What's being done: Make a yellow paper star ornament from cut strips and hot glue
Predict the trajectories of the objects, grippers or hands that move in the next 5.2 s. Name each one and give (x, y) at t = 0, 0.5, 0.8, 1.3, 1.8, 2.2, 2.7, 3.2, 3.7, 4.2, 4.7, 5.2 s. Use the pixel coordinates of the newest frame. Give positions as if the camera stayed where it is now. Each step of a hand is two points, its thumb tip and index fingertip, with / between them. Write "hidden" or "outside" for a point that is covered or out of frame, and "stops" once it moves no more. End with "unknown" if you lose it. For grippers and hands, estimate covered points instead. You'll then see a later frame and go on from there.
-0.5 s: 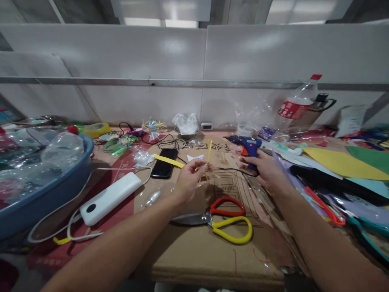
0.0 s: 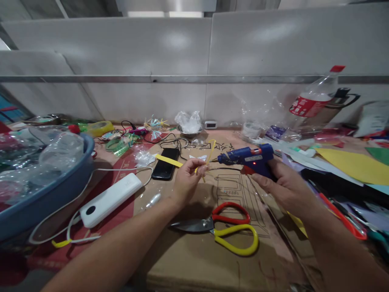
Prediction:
yellow paper star ornament: (201, 170) (201, 170) (201, 170) (200, 170) (201, 170) (201, 170) (201, 171) (201, 171) (203, 173) (209, 178) stops
blue hot glue gun: (250, 158) (245, 163) (246, 163) (245, 163) (246, 163) (247, 163) (248, 162) (250, 158) (256, 156) (238, 168) stops
left hand: (209, 167)/(205, 165) (209, 167)/(204, 165) (209, 167)/(204, 165) (209, 167)/(204, 165) (208, 167)/(205, 166) (209, 168)/(205, 166) (209, 168)/(205, 166) (209, 167)/(205, 166) (209, 167)/(205, 165) (218, 177)/(213, 173) stops
right hand: (250, 173)/(244, 159) (246, 177)/(241, 166) (247, 177)/(242, 164) (248, 177)/(244, 167) (248, 176)/(245, 168) (249, 176)/(247, 167) (250, 175)/(247, 167) (249, 172)/(244, 161) (250, 161)/(257, 164) (228, 171)/(222, 170) (226, 175)/(226, 180) (224, 179)/(222, 181)

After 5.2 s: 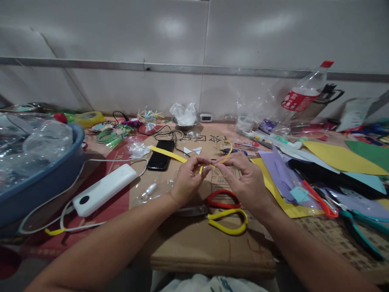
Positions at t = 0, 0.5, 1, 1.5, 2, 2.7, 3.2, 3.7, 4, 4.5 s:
yellow paper star ornament: (205, 169) (205, 168) (203, 168) (204, 172) (203, 173) (207, 171) (194, 167) (183, 155) (190, 162) (195, 168)
scissors with red and yellow handles: (215, 211) (215, 211) (215, 211) (215, 211) (215, 211) (215, 211) (215, 211) (225, 212) (239, 173) (234, 177)
thin yellow paper offcut: hidden hidden hidden hidden hidden hidden (202, 135) (183, 133) (199, 132) (211, 142)
left hand: (212, 166)/(209, 164) (211, 166)/(209, 164) (209, 164)/(207, 163) (211, 169)/(211, 168) (211, 170)/(210, 169) (216, 171)/(220, 167) (200, 153)/(198, 152) (185, 143)/(183, 142) (194, 151)/(193, 149) (202, 158)/(202, 156)
right hand: (218, 166)/(216, 168) (218, 167)/(215, 168) (216, 175)/(212, 171) (215, 172)/(212, 167) (217, 172)/(216, 167) (219, 169)/(219, 170) (221, 201)/(216, 185) (230, 210)/(217, 200) (241, 184)/(232, 163) (236, 181)/(227, 165)

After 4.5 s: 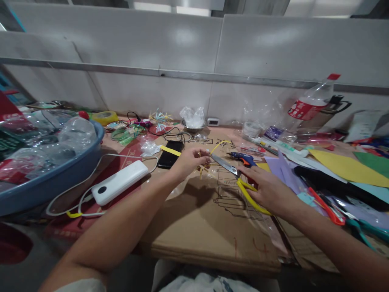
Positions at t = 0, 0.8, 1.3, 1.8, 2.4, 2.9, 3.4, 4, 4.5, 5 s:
yellow paper star ornament: (204, 167) (203, 167) (203, 168) (203, 168) (202, 168) (198, 169) (193, 158) (193, 158) (199, 163) (216, 170)
scissors with red and yellow handles: (241, 178) (240, 178) (242, 180) (242, 180) (241, 181) (242, 181) (235, 203) stops
thin yellow paper offcut: (220, 144) (220, 146) (221, 146) (221, 146) (217, 149) hidden hidden hidden (267, 149) hidden
left hand: (211, 158)/(211, 157) (210, 160)/(210, 160) (209, 160)/(210, 160) (210, 162)/(209, 160) (209, 163)/(209, 163) (206, 160)/(205, 159) (201, 148)/(197, 146) (200, 148)/(198, 146) (205, 155)/(201, 152) (221, 167)/(221, 167)
right hand: (243, 183)/(234, 167) (242, 182)/(234, 170) (241, 182)/(229, 170) (240, 182)/(227, 171) (238, 184)/(227, 175) (242, 185)/(230, 177) (238, 199)/(232, 195) (215, 162)/(215, 166) (267, 154)/(266, 155) (214, 175)/(214, 173)

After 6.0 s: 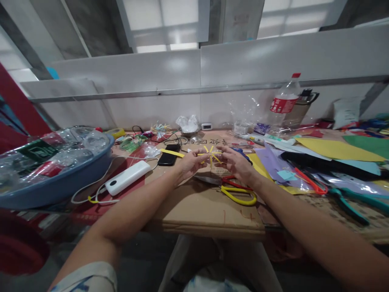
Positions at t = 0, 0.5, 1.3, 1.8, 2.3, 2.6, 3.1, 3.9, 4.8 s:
yellow paper star ornament: (211, 154) (211, 158) (210, 161) (213, 168) stops
wide yellow paper strip: (172, 153) (172, 153) (172, 153) (172, 153) (180, 146) (185, 141) (205, 152) (267, 133) (298, 145)
left hand: (211, 156)/(208, 153) (211, 158)/(208, 156) (209, 157)/(207, 158) (183, 152)/(183, 151) unknown
right hand: (220, 155)/(215, 148) (216, 159)/(215, 151) (214, 160)/(214, 159) (216, 165)/(218, 164) (217, 163)/(216, 163) (217, 159)/(215, 156) (205, 162)/(203, 162) (273, 142)/(273, 151) (292, 141)/(292, 147)

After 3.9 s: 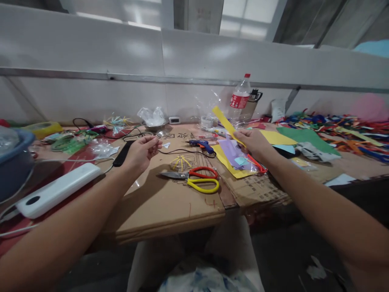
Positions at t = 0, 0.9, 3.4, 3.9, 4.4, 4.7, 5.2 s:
wide yellow paper strip: (226, 124) (247, 133) (107, 129) (110, 131) (115, 137) (116, 138) (122, 142)
white tape roll: hidden hidden hidden hidden hidden (154, 124) (164, 92)
left hand: (159, 139)/(158, 138) (156, 135)/(155, 136) (119, 126)/(120, 124) (126, 127)/(125, 127) (132, 133)/(129, 130) (133, 131)/(131, 131) (139, 131)/(138, 131)
right hand: (231, 132)/(231, 140) (245, 131)/(245, 136) (144, 138)/(146, 135) (145, 131)/(146, 128) unknown

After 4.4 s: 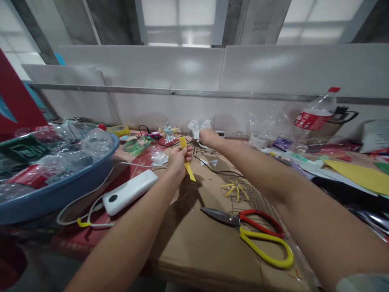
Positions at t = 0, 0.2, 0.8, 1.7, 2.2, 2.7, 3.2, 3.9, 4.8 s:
wide yellow paper strip: (187, 159) (187, 160) (192, 165) (264, 195) (257, 199) (230, 188) (215, 193) hidden hidden
white tape roll: hidden (205, 139) (237, 113) (255, 160) (254, 163) (255, 161) (310, 144) (337, 151) (348, 154)
left hand: (189, 148)/(188, 146) (190, 147)/(189, 147) (196, 148)/(196, 149) (251, 165)/(245, 162) (246, 178)/(238, 173) (227, 154)/(226, 159) (224, 171)/(223, 173) (266, 187)/(269, 188) unknown

